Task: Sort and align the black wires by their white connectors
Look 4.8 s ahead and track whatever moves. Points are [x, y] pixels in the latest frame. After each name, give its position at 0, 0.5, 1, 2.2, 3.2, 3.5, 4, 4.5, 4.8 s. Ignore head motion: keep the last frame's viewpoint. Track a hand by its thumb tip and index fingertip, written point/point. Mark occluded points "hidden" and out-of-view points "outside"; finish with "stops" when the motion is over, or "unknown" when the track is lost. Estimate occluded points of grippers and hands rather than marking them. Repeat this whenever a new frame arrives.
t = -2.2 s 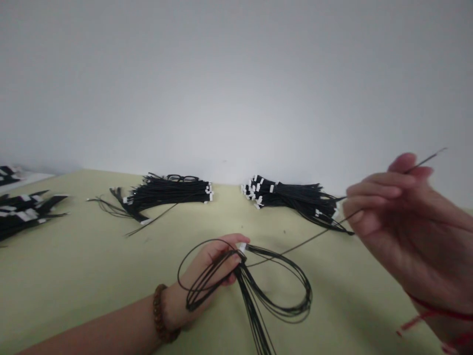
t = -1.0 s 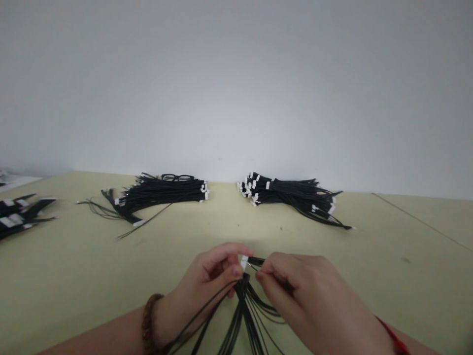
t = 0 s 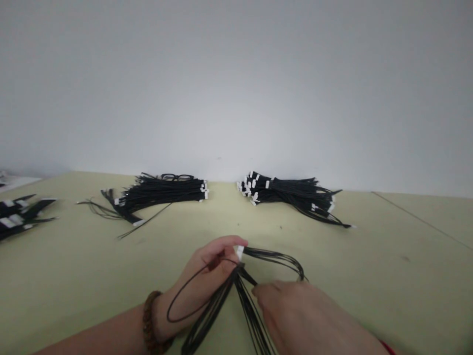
black wire bundle with white connector: [239, 272] [239, 278] [244, 284] [238, 277] [238, 278] [238, 278] [242, 284] [242, 278] [242, 275]
left hand: [244, 261]/[245, 247] [239, 261]/[245, 252] [249, 266]/[255, 260] [247, 266]/[248, 255] [245, 264]/[248, 252] [244, 260]/[248, 254] [248, 268]/[254, 259] [245, 262]/[252, 251] [245, 262]/[251, 251]

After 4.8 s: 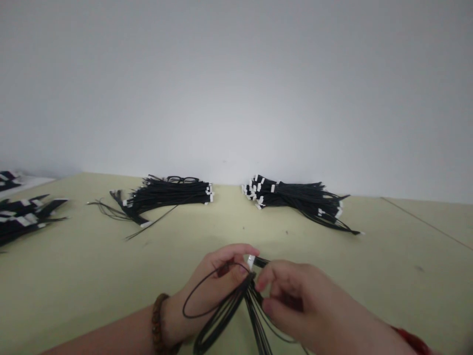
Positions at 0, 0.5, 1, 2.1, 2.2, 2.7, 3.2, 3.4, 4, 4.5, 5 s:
black wire bundle with white connector: [249, 281] [246, 272] [248, 274] [251, 288] [252, 290] [245, 271] [244, 273] [244, 276] [245, 271] [245, 269] [247, 279]
left hand: [252, 268]/[258, 257] [248, 261]/[250, 250] [249, 265]/[252, 249] [254, 273]/[260, 261] [255, 276]/[261, 263] [248, 262]/[251, 248] [249, 261]/[252, 251] [249, 265]/[250, 251] [249, 264]/[251, 249] [246, 260]/[247, 245] [251, 274]/[251, 253]
right hand: [273, 302]/[265, 308] [368, 231]/[337, 209] [413, 184]/[394, 174] [278, 290]/[286, 313] [277, 288]/[285, 313] [284, 283]/[288, 266] unknown

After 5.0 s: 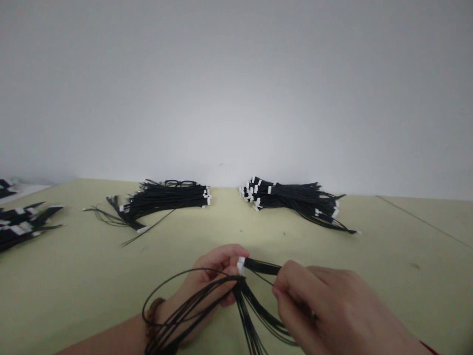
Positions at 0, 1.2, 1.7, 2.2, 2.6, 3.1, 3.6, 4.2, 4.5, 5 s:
black wire bundle with white connector: [241, 282] [245, 290] [241, 274] [239, 269] [238, 272] [243, 287] [243, 286] [246, 290] [238, 267] [238, 276]
left hand: [245, 277]/[245, 256] [254, 275]/[255, 262] [245, 262]/[247, 250] [243, 263]/[245, 247] [241, 260]/[245, 248] [248, 277]/[248, 258] [244, 274]/[248, 261] [248, 274]/[254, 264] [244, 260]/[244, 246] [243, 263]/[244, 250]
right hand: [290, 285]/[292, 310] [273, 291]/[264, 305] [262, 309]/[259, 328] [286, 295]/[274, 301] [368, 184]/[364, 188] [268, 287]/[281, 323] [264, 286]/[281, 319] [265, 278]/[274, 305] [282, 297]/[280, 309] [253, 296]/[254, 325]

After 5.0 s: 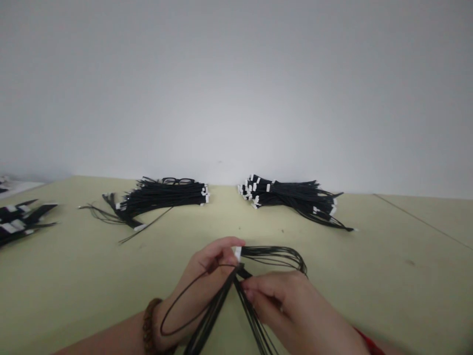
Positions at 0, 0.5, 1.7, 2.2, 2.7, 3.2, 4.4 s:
black wire bundle with white connector: [237, 273] [243, 276] [231, 259] [234, 263] [235, 273] [236, 277] [236, 267]
left hand: [242, 260]/[243, 247] [244, 261]/[248, 252] [233, 249]/[232, 237] [235, 254]/[236, 240] [240, 267]/[240, 247] [241, 267]/[239, 251] [240, 257]/[240, 243]
right hand: [252, 292]/[253, 321] [253, 300]/[247, 309] [288, 259]/[283, 273] [289, 243]/[290, 255] [274, 277]/[272, 297] [272, 280]/[275, 300] [274, 305]/[277, 332]

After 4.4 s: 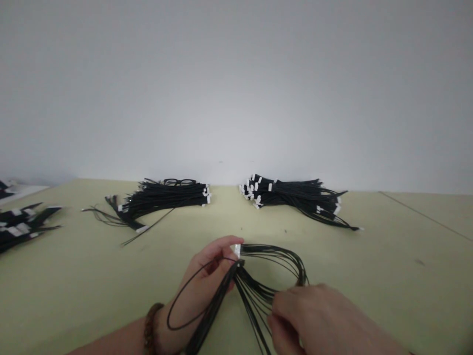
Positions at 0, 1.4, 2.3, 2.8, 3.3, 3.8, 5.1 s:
black wire bundle with white connector: [238, 268] [247, 290] [249, 294] [252, 295] [241, 275] [244, 281] [237, 276]
left hand: [242, 258]/[242, 244] [246, 274]/[251, 263] [247, 281]/[256, 270] [250, 279]/[257, 266] [246, 263]/[245, 249] [245, 264]/[247, 252] [240, 262]/[241, 246]
right hand: [278, 307]/[282, 336] [281, 286]/[284, 318] [283, 290]/[282, 319] [284, 287]/[275, 311] unknown

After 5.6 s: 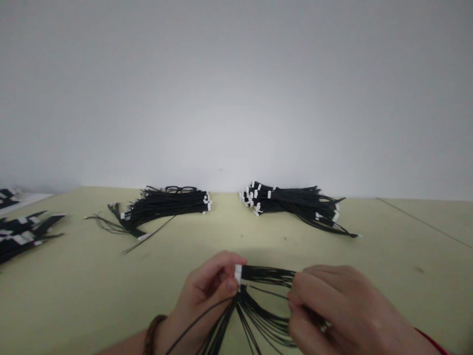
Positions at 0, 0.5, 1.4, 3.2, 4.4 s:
black wire bundle with white connector: [240, 294] [241, 297] [241, 281] [249, 304] [237, 280]
left hand: [244, 278]/[246, 268] [243, 280]/[248, 270] [242, 268]/[244, 255] [246, 291]/[256, 281] [234, 262]/[239, 252]

